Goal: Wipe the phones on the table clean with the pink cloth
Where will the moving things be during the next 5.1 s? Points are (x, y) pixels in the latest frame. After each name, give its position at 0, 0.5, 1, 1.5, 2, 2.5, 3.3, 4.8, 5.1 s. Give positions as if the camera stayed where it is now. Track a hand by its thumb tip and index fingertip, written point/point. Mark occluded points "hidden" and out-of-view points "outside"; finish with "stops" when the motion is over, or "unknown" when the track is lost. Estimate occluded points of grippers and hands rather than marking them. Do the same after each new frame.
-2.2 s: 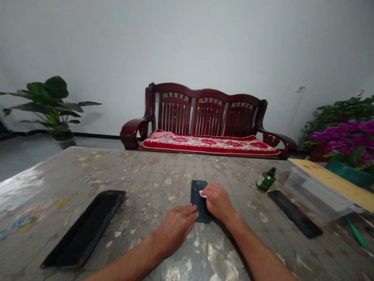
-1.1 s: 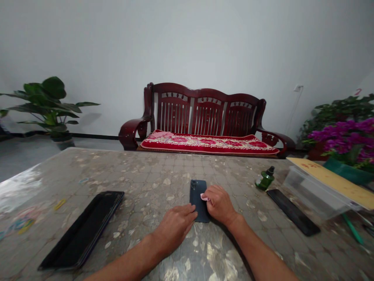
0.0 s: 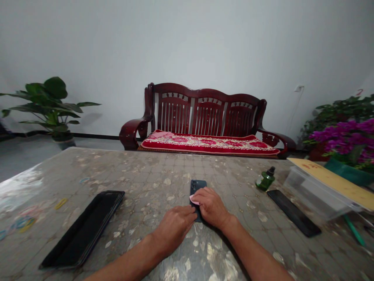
small pink cloth: (194, 200) (199, 200) (200, 202) (200, 202) (195, 204) (198, 202) (200, 200) (199, 205) (200, 206)
left hand: (193, 220)/(197, 222) (192, 220)/(197, 219) (192, 219)/(197, 220) (191, 220)/(197, 220) (192, 220)/(198, 221) (191, 220)/(197, 220) (192, 220)/(197, 220) (190, 216)/(198, 214) (187, 213)/(198, 207)
right hand: (201, 200)/(192, 203) (206, 201)/(198, 204) (207, 202)/(200, 206) (206, 203)/(200, 206) (201, 205)/(194, 208) (204, 202)/(197, 206) (204, 200)/(199, 204) (205, 205)/(200, 209) (205, 206)/(201, 209)

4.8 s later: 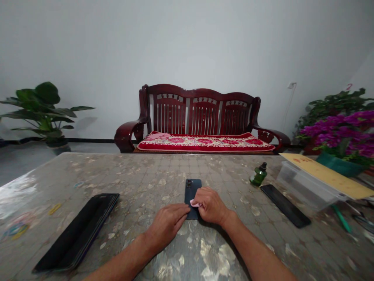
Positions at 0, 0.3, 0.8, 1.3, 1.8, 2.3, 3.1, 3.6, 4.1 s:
small pink cloth: (194, 203) (195, 204) (206, 189) (209, 186) (201, 192) (199, 194) (198, 195) (191, 197) (193, 195)
left hand: (184, 215)/(192, 212) (182, 212)/(192, 205) (181, 202)/(200, 191) (184, 206)/(193, 187) (185, 206)/(180, 194) (186, 203)/(181, 192) (181, 205)/(183, 191) (181, 204)/(183, 189) (182, 202)/(182, 188)
right hand: (200, 203)/(194, 207) (199, 204)/(195, 207) (210, 191)/(202, 190) (211, 190)/(205, 187) (207, 195)/(199, 195) (204, 198)/(198, 197) (202, 199)/(196, 197) (194, 200)/(191, 201) (195, 198)/(192, 199)

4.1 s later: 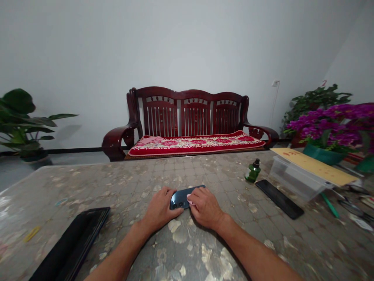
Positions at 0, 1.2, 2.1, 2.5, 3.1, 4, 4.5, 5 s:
small pink cloth: (190, 199) (190, 197) (198, 192) (199, 191) (201, 191) (197, 194) (197, 193) (194, 195)
right hand: (192, 202)/(190, 203) (192, 201)/(189, 200) (199, 197)/(198, 196) (200, 194)/(199, 194) (202, 194)/(200, 195) (198, 197)/(196, 198) (197, 197)/(195, 197) (195, 200)/(193, 199)

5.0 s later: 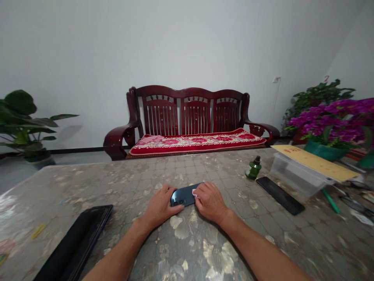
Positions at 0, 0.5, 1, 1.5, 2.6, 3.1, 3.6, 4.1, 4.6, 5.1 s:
small pink cloth: (195, 193) (193, 194) (191, 196) (190, 197) (191, 198) (192, 197) (194, 195) (203, 191) (203, 187) (200, 187)
right hand: (196, 197)/(194, 196) (195, 198)/(193, 197) (194, 200)/(191, 199) (192, 201)/(190, 200) (193, 203)/(191, 202) (195, 202)/(193, 201) (197, 200)/(195, 198) (205, 196)/(203, 196) (205, 190)/(202, 190) (202, 190)/(200, 190)

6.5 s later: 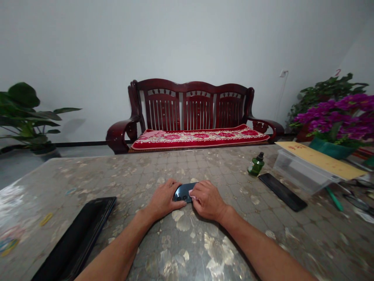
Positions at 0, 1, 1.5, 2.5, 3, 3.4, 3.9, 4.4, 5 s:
dark blue smartphone: (188, 192) (190, 190) (190, 189) (190, 190) (190, 190) (191, 188) (202, 199) stops
small pink cloth: (192, 194) (190, 195) (192, 193) (200, 187) (203, 184) (198, 186) (199, 187) (198, 188) (194, 188)
left hand: (183, 202)/(183, 187) (183, 200)/(182, 186) (183, 199)/(181, 187) (183, 199)/(181, 185) (183, 199)/(181, 186) (185, 199)/(180, 188) (198, 219)/(198, 207) (199, 219)/(203, 209) (198, 221)/(203, 210)
right hand: (194, 197)/(191, 198) (192, 199)/(192, 200) (193, 195)/(192, 195) (199, 189)/(199, 190) (203, 186)/(202, 187) (198, 189)/(197, 189) (200, 189)/(197, 189) (199, 189)/(198, 190) (196, 189)/(195, 191)

